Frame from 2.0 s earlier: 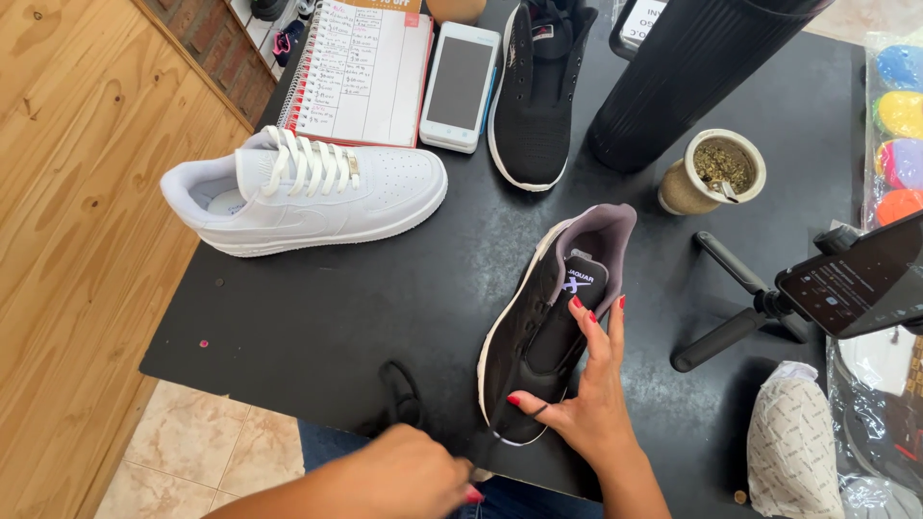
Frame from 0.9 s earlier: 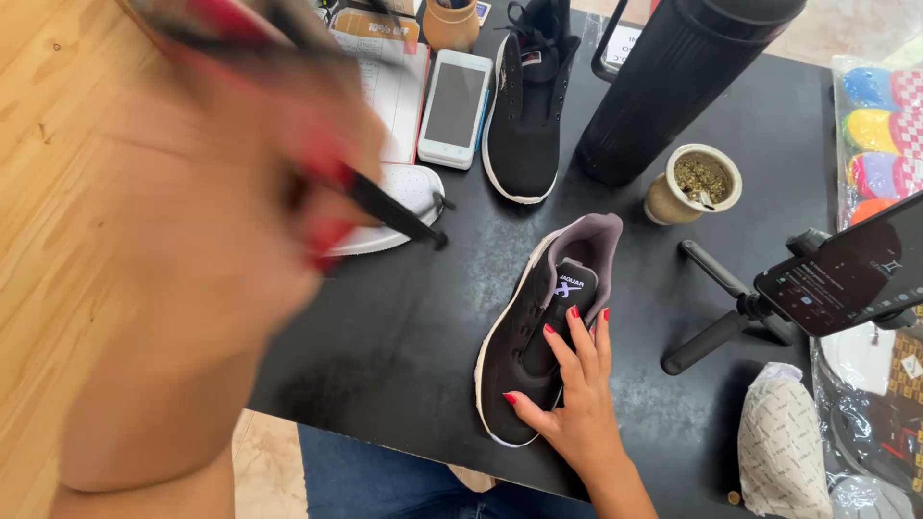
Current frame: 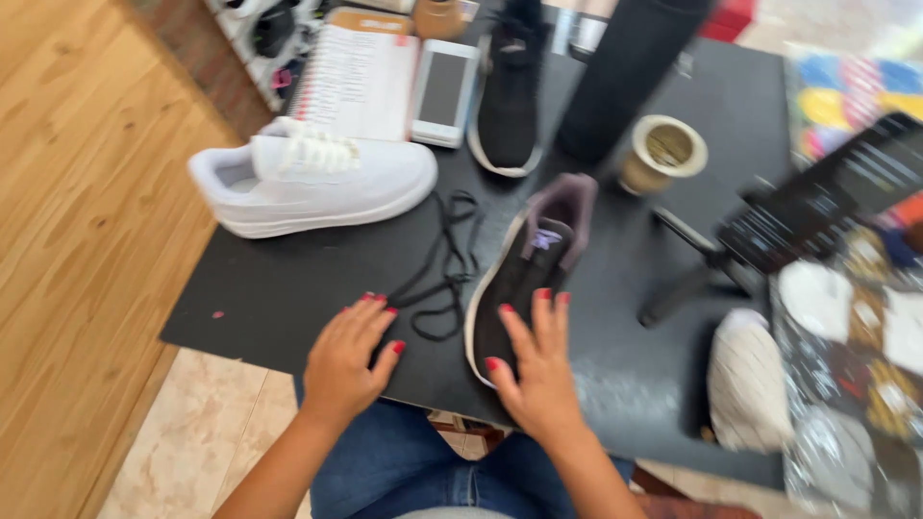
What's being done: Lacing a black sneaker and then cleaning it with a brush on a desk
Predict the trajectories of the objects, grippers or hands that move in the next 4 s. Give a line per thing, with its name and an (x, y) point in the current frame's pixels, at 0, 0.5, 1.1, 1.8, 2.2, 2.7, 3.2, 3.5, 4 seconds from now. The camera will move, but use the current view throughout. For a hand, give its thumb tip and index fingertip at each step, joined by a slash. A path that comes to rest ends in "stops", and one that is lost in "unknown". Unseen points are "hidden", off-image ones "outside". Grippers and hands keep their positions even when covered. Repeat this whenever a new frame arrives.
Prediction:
black sneaker with purple lining: (525, 285) (525, 285) (525, 285) (525, 285) (525, 285) (484, 323) (485, 316) (498, 316) (489, 330)
blue shoe brush with brown bristles: hidden (915, 110) outside outside (464, 378) (420, 394) (433, 408) (416, 375) (479, 256)
left hand: (395, 340)/(392, 312) (346, 348)/(332, 314) (345, 375)/(342, 349) (418, 393)/(428, 362) (473, 408)/(488, 362) (425, 385)/(457, 386) (461, 444)/(471, 413) (432, 453)/(458, 392) (491, 295)/(504, 269)
right hand: (496, 360)/(503, 312) (768, 294)/(747, 275) (884, 269)/outside outside (487, 461)/(503, 418) (505, 300)/(511, 253) (505, 328)/(519, 322) (517, 306)/(540, 308) (511, 313)/(546, 306)

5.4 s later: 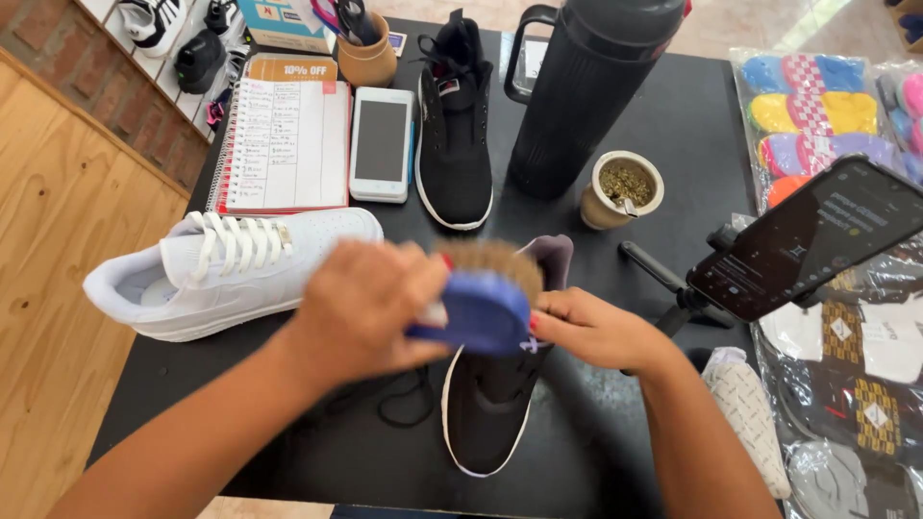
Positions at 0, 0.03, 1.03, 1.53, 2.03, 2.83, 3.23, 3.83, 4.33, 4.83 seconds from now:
black sneaker with purple lining: (500, 369) (499, 373) (510, 357) (494, 345) (492, 347) (483, 353) (488, 350) (511, 347) (501, 346) (502, 342)
blue shoe brush with brown bristles: (464, 300) (460, 312) (412, 425) (421, 436) (449, 373) (344, 391) (338, 385) stops
left hand: (456, 330)/(439, 258) (464, 345)/(443, 272) (433, 453)/(463, 415) (440, 487)/(468, 424) (479, 380)/(502, 358) (364, 359)/(351, 345) (436, 367)/(412, 309) (519, 387)/(525, 344) (497, 350)/(489, 311) (491, 361)/(474, 306)
right hand: (529, 321)/(529, 343) (533, 333)/(520, 340) (531, 341)/(530, 330) (503, 345)/(552, 347) (493, 291)/(536, 319) (516, 342)/(490, 331) (531, 344)/(506, 323) (552, 319)/(508, 314) (520, 329)/(500, 300) (528, 297)/(522, 295)

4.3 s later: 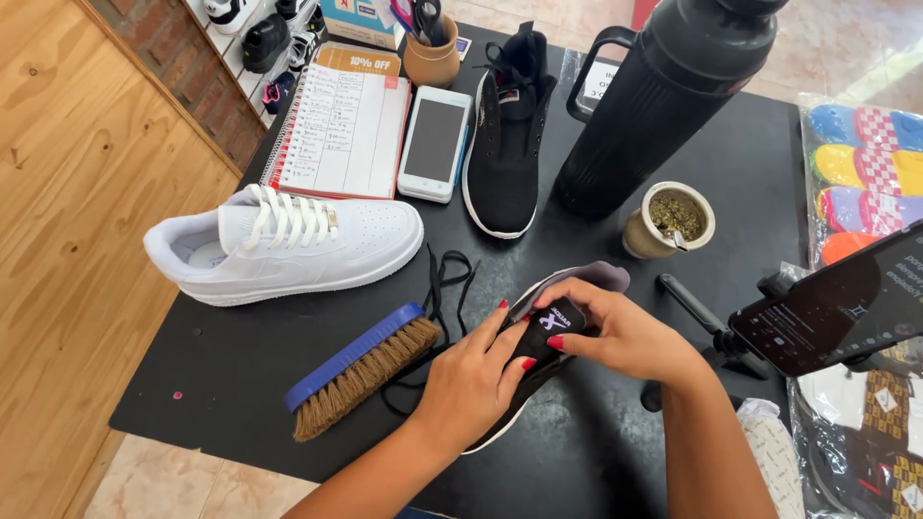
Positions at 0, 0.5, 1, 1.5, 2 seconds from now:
left hand: (525, 359)/(523, 319) (517, 369)/(509, 311) (438, 384)/(453, 359) (347, 401)/(311, 342) (357, 415)/(270, 349)
right hand: (552, 341)/(536, 309) (565, 311)/(558, 308) (711, 398)/(719, 400) (850, 306)/(887, 286) (683, 352)/(668, 322)

